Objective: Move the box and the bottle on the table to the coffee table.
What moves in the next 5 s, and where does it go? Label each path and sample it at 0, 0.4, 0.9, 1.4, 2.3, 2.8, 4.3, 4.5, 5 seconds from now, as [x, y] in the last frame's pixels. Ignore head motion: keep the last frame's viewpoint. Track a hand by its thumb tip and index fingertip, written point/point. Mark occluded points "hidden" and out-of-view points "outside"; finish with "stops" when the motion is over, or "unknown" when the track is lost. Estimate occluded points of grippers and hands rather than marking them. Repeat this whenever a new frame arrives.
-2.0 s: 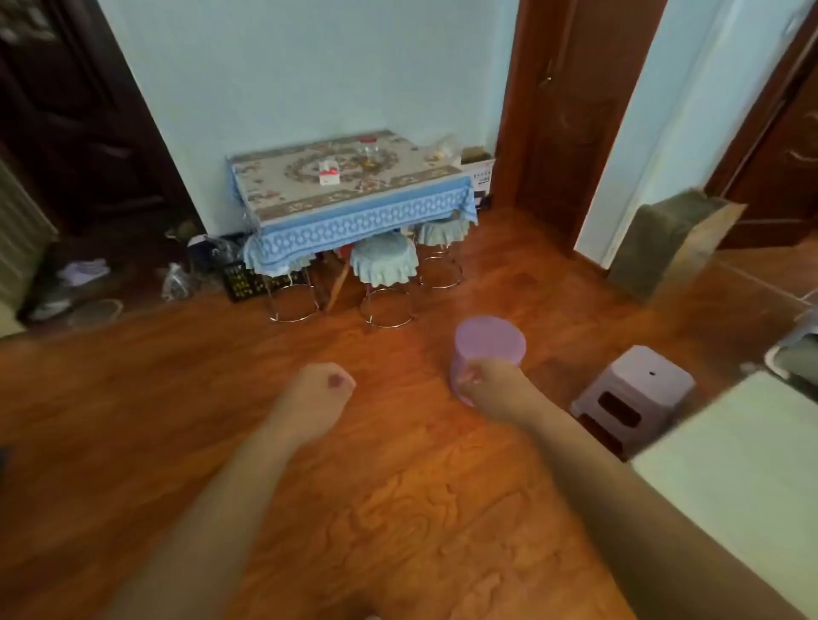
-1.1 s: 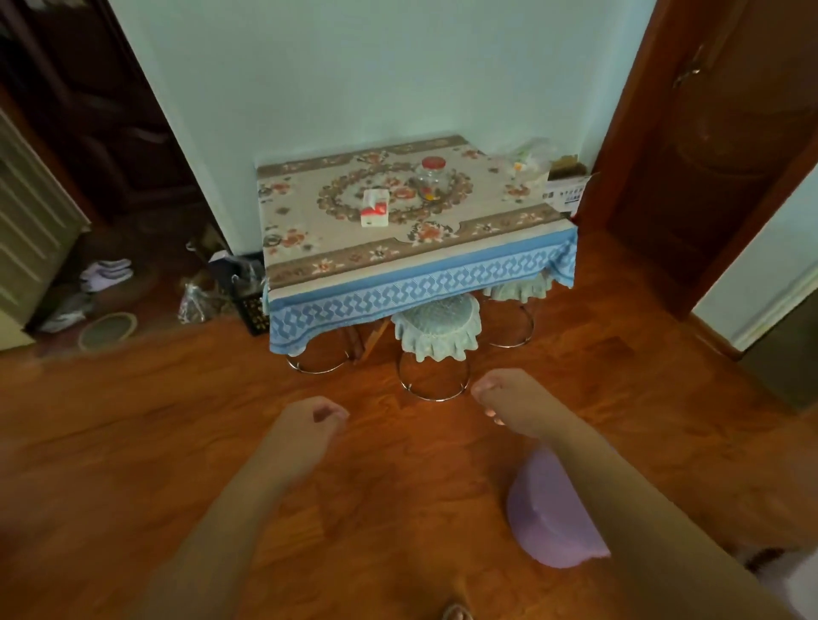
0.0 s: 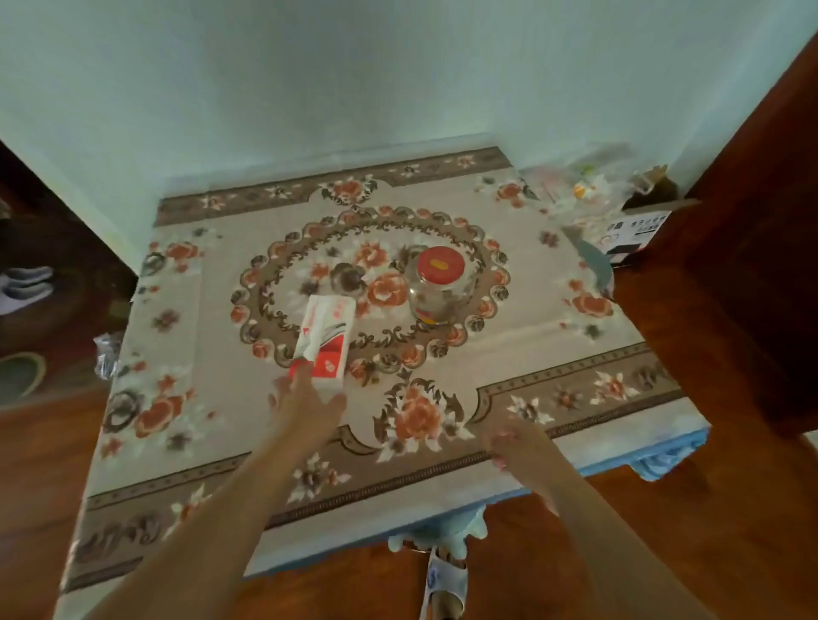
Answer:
white and red tissue box: [325, 339] [327, 331] [265, 413] [256, 424] outside hidden hidden hidden hidden
clear jar with red lid: [440, 286] [440, 286] [435, 285] [436, 288] outside hidden hidden hidden hidden
left hand: [340, 393]/[308, 360] [358, 348]/[313, 315] [299, 413]/[233, 393] [288, 428]/[223, 405] outside/[287, 558] unknown
right hand: [493, 442]/[487, 449] [480, 340]/[476, 348] [436, 272]/[450, 247] [405, 274]/[435, 246] outside unknown

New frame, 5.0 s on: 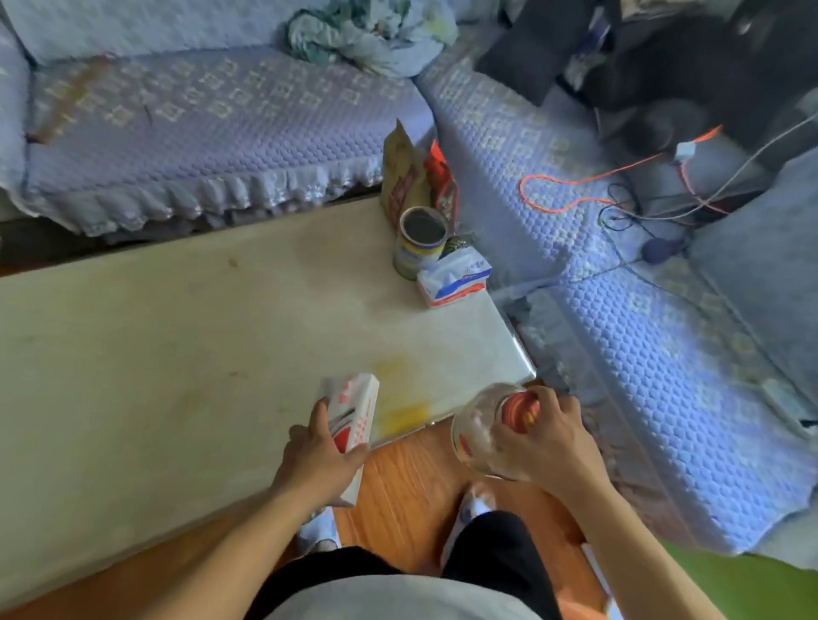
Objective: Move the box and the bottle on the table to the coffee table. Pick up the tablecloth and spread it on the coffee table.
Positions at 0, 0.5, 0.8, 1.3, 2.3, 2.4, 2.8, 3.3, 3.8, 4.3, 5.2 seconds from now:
white and red tissue box: [350, 428] [466, 357] [465, 333] [469, 333] [462, 333] [462, 333] [462, 333] hidden hidden hidden hidden
clear jar with red lid: [496, 430] [555, 332] [558, 322] [506, 302] [500, 303] [500, 303] hidden hidden hidden hidden hidden
left hand: [364, 439]/[318, 396] [487, 367]/[444, 346] [485, 336]/[451, 319] [478, 357]/[452, 337] [405, 447]/[392, 435] [373, 506]/[364, 493] outside unknown
right hand: [494, 424]/[528, 392] [555, 333]/[565, 308] [557, 325]/[563, 299] [498, 306]/[505, 278] [500, 346]/[497, 325] [478, 386]/[474, 370] outside unknown

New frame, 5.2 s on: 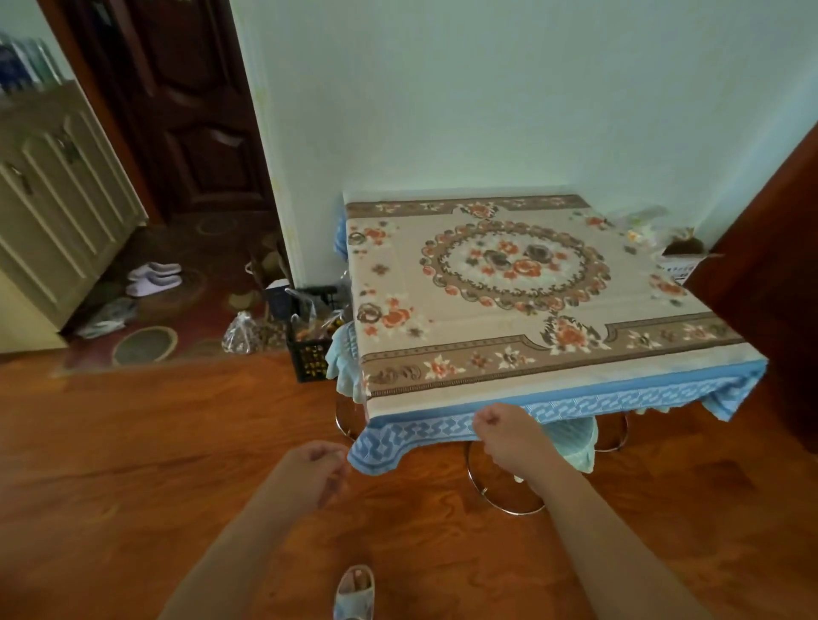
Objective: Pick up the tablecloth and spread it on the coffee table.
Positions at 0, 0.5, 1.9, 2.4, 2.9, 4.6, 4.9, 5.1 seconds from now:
beige floral tablecloth: [514, 261] [477, 243] [457, 205] [535, 237] [542, 249] [516, 291] [527, 283] [524, 289]
left hand: [341, 455]/[351, 458] [358, 400]/[368, 404] [299, 257]/[303, 242] [517, 364]/[507, 338] [456, 390]/[450, 401] [428, 391]/[392, 391] [433, 381]/[421, 395] [435, 383]/[423, 390]
right hand: [477, 418]/[475, 434] [448, 414]/[441, 422] [473, 367]/[464, 377] [540, 371]/[537, 378] [600, 374]/[600, 377] [672, 350]/[640, 371] [666, 329]/[653, 352] [653, 365]/[657, 380]

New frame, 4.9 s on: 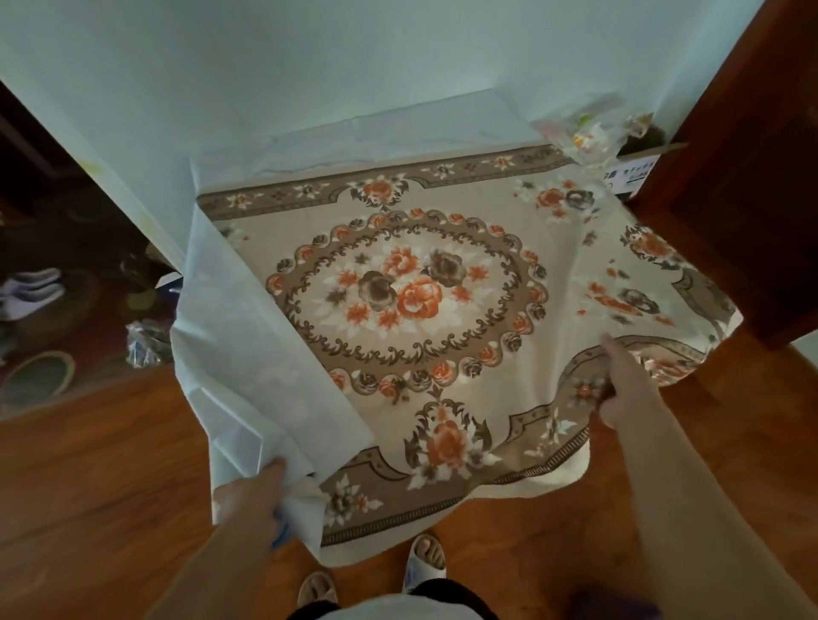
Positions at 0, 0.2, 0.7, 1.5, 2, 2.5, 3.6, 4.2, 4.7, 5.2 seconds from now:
beige floral tablecloth: [406, 289] [402, 300] [373, 568] hidden hidden hidden hidden hidden hidden hidden
left hand: [291, 459]/[276, 484] [290, 467]/[279, 476] outside/[258, 586] unknown
right hand: [598, 329]/[584, 354] [582, 381]/[590, 394] outside unknown

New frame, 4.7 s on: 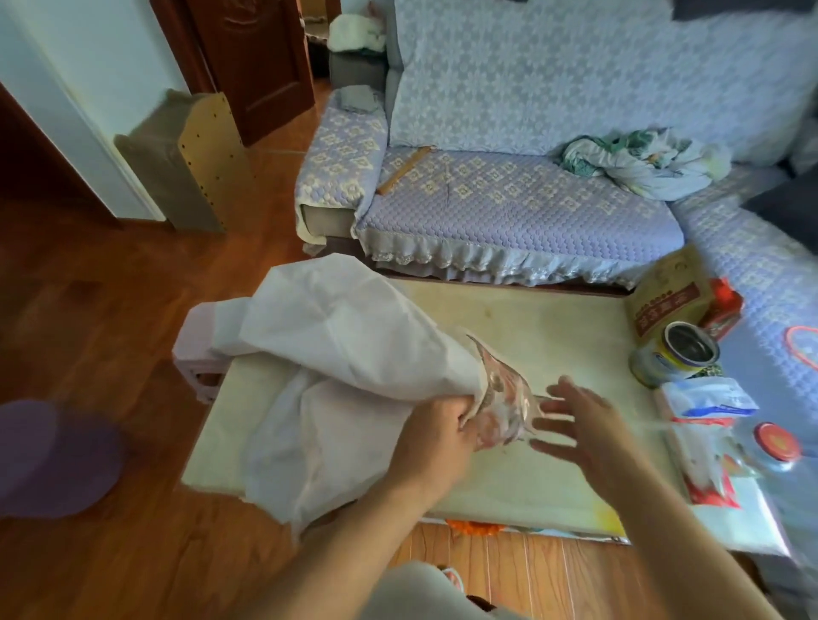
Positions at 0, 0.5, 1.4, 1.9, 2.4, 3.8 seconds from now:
beige floral tablecloth: [358, 384] [382, 404] hidden hidden outside outside
left hand: [486, 409]/[487, 417] [465, 540]/[445, 526] unknown
right hand: [559, 383]/[542, 397] [531, 460]/[512, 446] unknown

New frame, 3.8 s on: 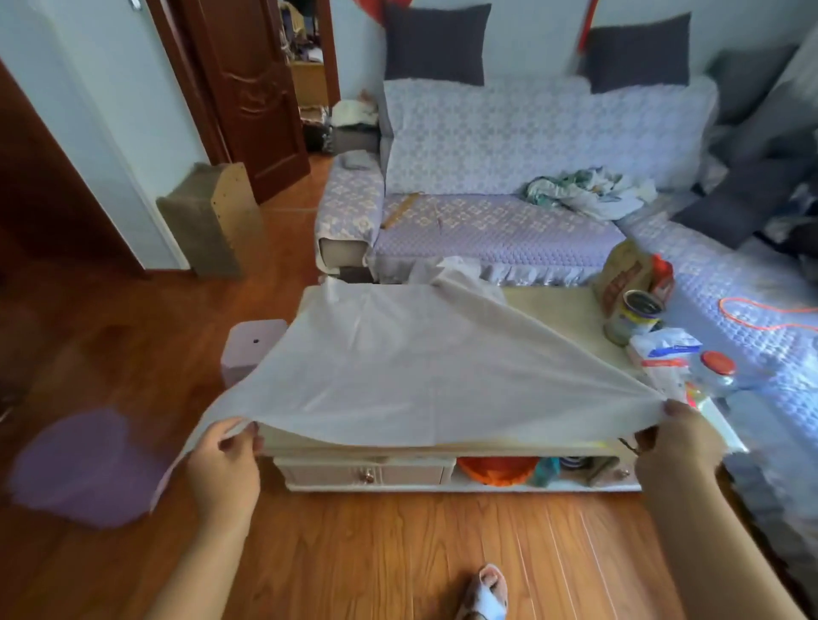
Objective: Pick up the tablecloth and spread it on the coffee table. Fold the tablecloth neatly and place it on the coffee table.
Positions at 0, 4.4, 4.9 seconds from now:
beige floral tablecloth: [422, 364] [473, 446] [481, 448]
left hand: [249, 426]/[251, 423] [324, 545]/[313, 534] unknown
right hand: [665, 396]/[668, 395] [663, 583]/[664, 581] unknown

